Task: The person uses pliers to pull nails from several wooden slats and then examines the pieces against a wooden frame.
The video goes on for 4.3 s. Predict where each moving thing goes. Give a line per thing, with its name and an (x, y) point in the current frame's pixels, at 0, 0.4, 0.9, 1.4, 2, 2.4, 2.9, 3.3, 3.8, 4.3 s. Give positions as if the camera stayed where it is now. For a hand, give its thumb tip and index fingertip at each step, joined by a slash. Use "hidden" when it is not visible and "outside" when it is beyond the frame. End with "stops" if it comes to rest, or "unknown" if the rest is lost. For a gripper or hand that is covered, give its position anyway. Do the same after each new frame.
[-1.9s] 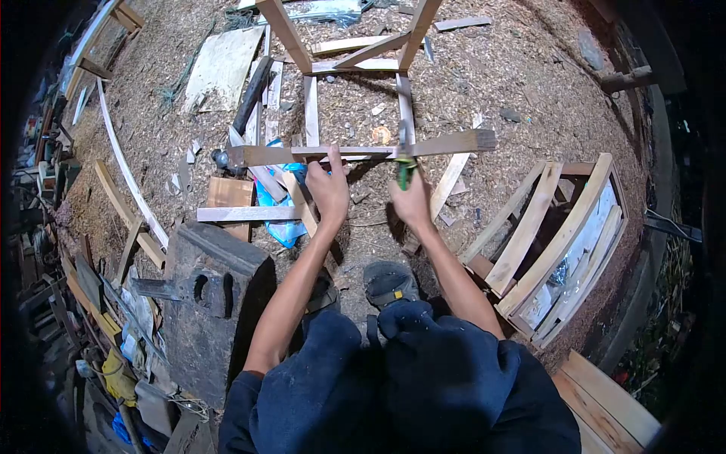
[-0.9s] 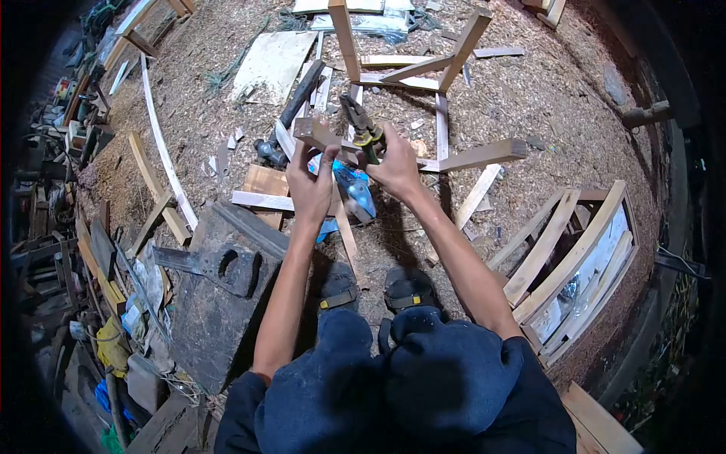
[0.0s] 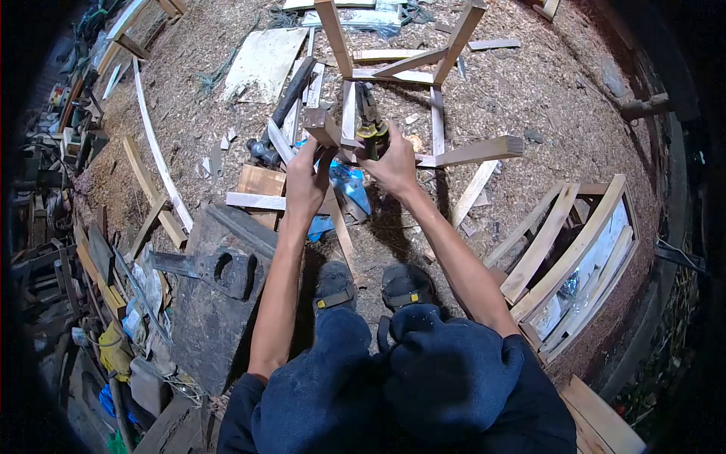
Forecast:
green and yellow pliers: (371, 125) (375, 123) (374, 119) (368, 118) (361, 126) (365, 128) (411, 108) (423, 168) (423, 210) (449, 223)
short wooden slat with angled ends: (349, 144) (350, 144) (351, 143) (348, 141) (349, 145) (350, 146) (380, 178) (370, 171) (368, 168) (374, 192)
left hand: (333, 150)/(332, 135) (338, 152)/(337, 126) (348, 149)/(340, 133) (348, 149)/(337, 133) (348, 151)/(340, 133) (352, 150)/(335, 128) (377, 190)/(370, 176) (378, 193)/(384, 191) (378, 194)/(384, 190) (385, 206)/(362, 194)
right hand: (358, 156)/(374, 135) (361, 151)/(374, 132) (362, 151)/(373, 131) (359, 152)/(374, 129) (361, 158)/(376, 135) (363, 159)/(379, 133) (379, 139)/(396, 132) (399, 198)/(410, 180) (403, 246)/(414, 220) (431, 245)/(451, 224)

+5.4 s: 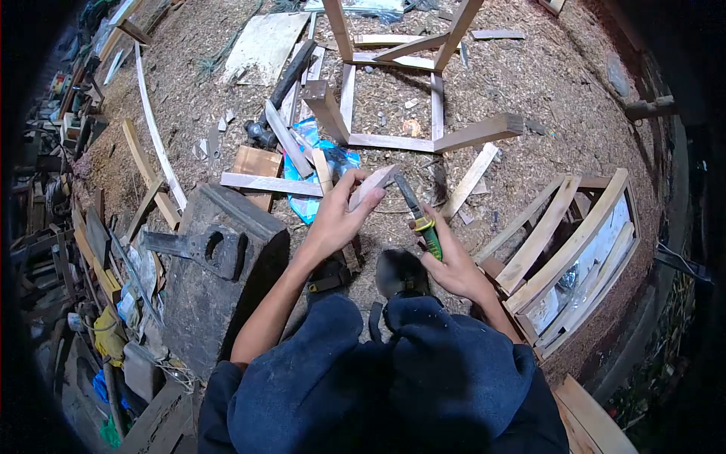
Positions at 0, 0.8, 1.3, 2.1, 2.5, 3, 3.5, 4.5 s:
green and yellow pliers: (422, 220) (418, 212) (267, 216) (229, 300) (227, 304) (229, 309) (209, 305) (256, 311)
short wooden slat with angled ends: (365, 191) (349, 188) (258, 264) (232, 319) (235, 313) (239, 315) (234, 315) (222, 324)
left hand: (380, 194)/(372, 184) (366, 189)/(347, 185) (266, 270)/(255, 261) (234, 321)/(235, 324) (237, 318)/(245, 324) (241, 319)/(245, 316) (235, 316)/(245, 317) (217, 324)/(232, 323)
right hand: (427, 254)/(425, 205) (423, 239)/(429, 201) (288, 244)/(275, 210) (252, 317)/(230, 286) (247, 323)/(225, 290) (248, 322)/(229, 293) (233, 323)/(210, 295) (274, 323)/(260, 302)

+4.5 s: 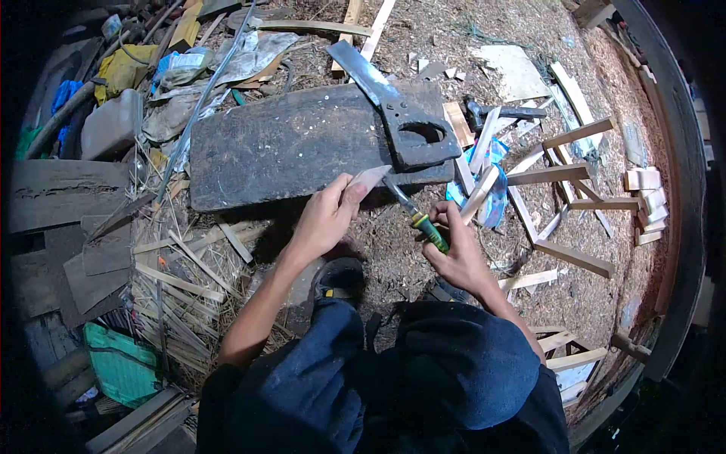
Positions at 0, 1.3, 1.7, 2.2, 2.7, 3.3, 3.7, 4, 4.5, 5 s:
green and yellow pliers: (417, 218) (418, 241) (431, 238) (418, 255) (418, 256) (422, 259) (411, 251) (418, 234) stops
short wooden slat with angled ends: (354, 190) (352, 207) (356, 203) (358, 202) (358, 203) (360, 207) (355, 203) (350, 195) stops
left hand: (363, 186)/(355, 199) (366, 187)/(369, 201) (367, 193)/(366, 203) (368, 197)/(370, 200) (367, 200)/(370, 204) (370, 207)/(363, 210) (368, 203)/(358, 203) (363, 197)/(355, 194) (366, 194)/(353, 190) (373, 199)/(353, 190)
right hand: (426, 243)/(437, 217) (434, 263)/(405, 230) (442, 263)/(414, 230) (433, 277)/(400, 249) (435, 277)/(399, 249) (438, 275)/(400, 281) (397, 275)/(401, 278) (409, 243)/(417, 234) (416, 247)/(418, 225) (401, 245)/(409, 237)

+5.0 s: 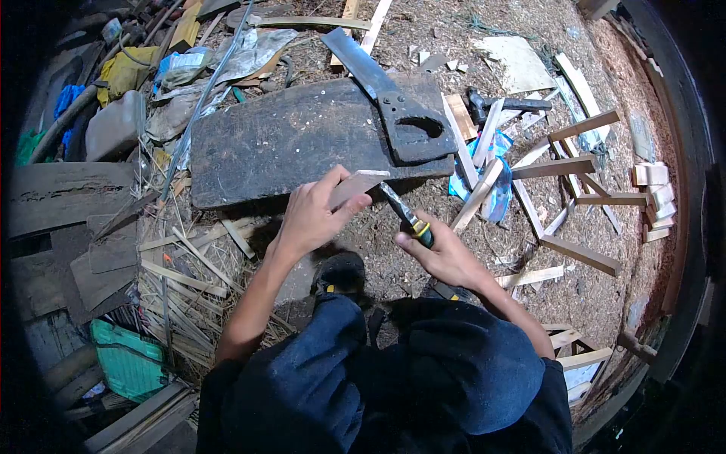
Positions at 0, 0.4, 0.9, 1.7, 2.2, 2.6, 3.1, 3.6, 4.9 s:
green and yellow pliers: (416, 227) (395, 193) (395, 192) (402, 203) (402, 203) (402, 203) (404, 202) (402, 205) (408, 214)
short wooden slat with angled ends: (345, 192) (320, 176) (317, 175) (318, 173) (316, 184) (314, 180) (311, 181) (313, 181) (276, 167)
left hand: (367, 194)/(348, 185) (360, 158)/(331, 156) (361, 152)/(332, 156) (354, 154)/(324, 160) (361, 165)/(331, 164) (362, 165)/(332, 160) (362, 168)/(331, 160) (363, 168)/(334, 160) (306, 143)/(287, 150)
right hand: (397, 241)/(406, 232) (393, 208)/(400, 196) (383, 204)/(392, 204) (387, 215)/(398, 197) (386, 216)/(395, 199) (384, 216)/(394, 211) (386, 215)/(392, 211) (384, 216)/(392, 209) (400, 229)/(407, 210)

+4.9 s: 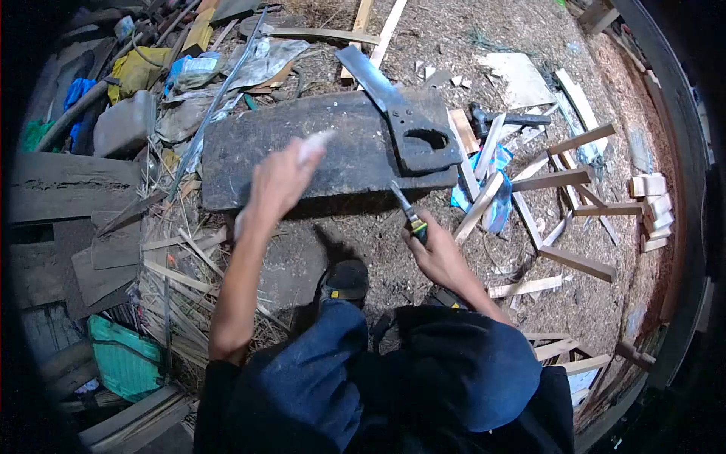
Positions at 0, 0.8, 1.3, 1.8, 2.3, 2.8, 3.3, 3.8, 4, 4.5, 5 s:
green and yellow pliers: (414, 221) (402, 220) (405, 222) (400, 230) (415, 225) (412, 230) (419, 234) (427, 225) (424, 233) (428, 239) (427, 244)
short wooden slat with angled ends: (289, 173) (321, 192) (321, 193) (322, 189) (331, 191) (324, 193) (319, 203) (310, 203) (314, 207) (319, 210) (327, 213)
left hand: (320, 151)/(300, 157) (368, 179)/(338, 179) (369, 184)/(342, 174) (370, 189)/(344, 177) (380, 190)/(353, 180) (375, 196)/(351, 183) (370, 208)/(346, 193) (360, 202)/(333, 191) (366, 209)/(337, 197) (368, 222)/(343, 203) (357, 225)/(355, 209)
right hand: (406, 235)/(413, 218) (387, 228)/(391, 220) (388, 230)/(389, 227) (381, 230)/(389, 251) (415, 239)/(421, 222) (406, 241)/(407, 229) (428, 239)/(431, 229) (443, 226)/(429, 208) (436, 244)/(426, 219) (420, 255)/(416, 235) (412, 266)/(412, 256)

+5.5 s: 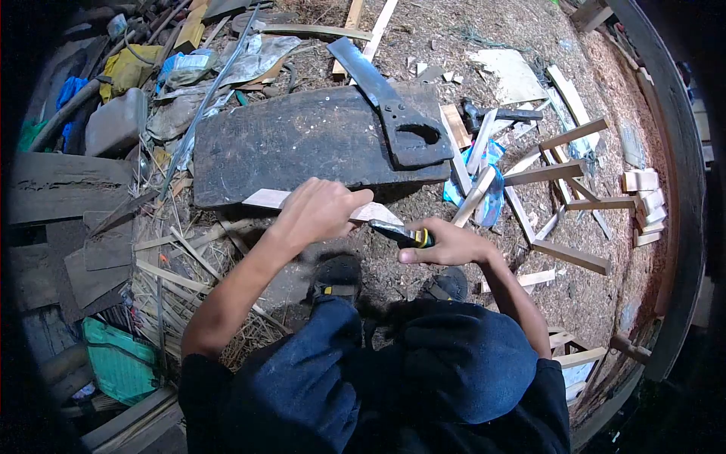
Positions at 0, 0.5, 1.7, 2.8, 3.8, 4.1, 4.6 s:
green and yellow pliers: (416, 237) (405, 250) (405, 204) (357, 159) stops
short wooden slat with angled ends: (323, 205) (331, 204) (287, 181) (311, 163) hidden hidden hidden
small clear bag of nails: hidden hidden hidden hidden (551, 388) (557, 386) (551, 308)
left hand: (345, 217)/(351, 205) (354, 209)/(354, 204) (336, 183)/(318, 161) (386, 190)/(388, 178) (546, 382)/(558, 383) (551, 378)/(557, 380) (539, 303)/(551, 298)
right hand: (397, 261)/(405, 252) (387, 275)/(404, 275) (394, 220)/(412, 199) (465, 201)/(478, 197) (546, 397)/(547, 397) (555, 395)/(556, 394) (555, 323)/(553, 319)

